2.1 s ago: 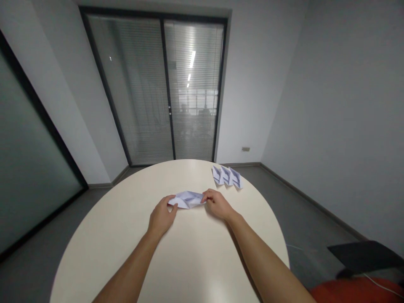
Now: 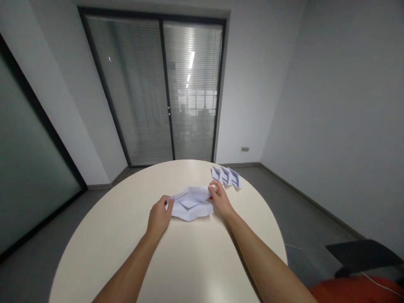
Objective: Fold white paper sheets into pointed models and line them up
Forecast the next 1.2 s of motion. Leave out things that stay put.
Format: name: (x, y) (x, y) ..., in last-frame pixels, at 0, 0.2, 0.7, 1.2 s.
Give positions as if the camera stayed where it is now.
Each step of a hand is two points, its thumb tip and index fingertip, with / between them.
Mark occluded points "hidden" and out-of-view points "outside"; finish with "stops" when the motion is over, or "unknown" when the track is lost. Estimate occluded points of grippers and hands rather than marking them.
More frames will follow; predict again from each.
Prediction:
left hand: (172, 200)/(173, 202) (171, 199)/(172, 203) (172, 201)/(168, 192) (165, 207)/(168, 190)
right hand: (209, 187)/(209, 187) (208, 193)/(203, 193) (203, 195)/(201, 196) (208, 198)/(205, 196)

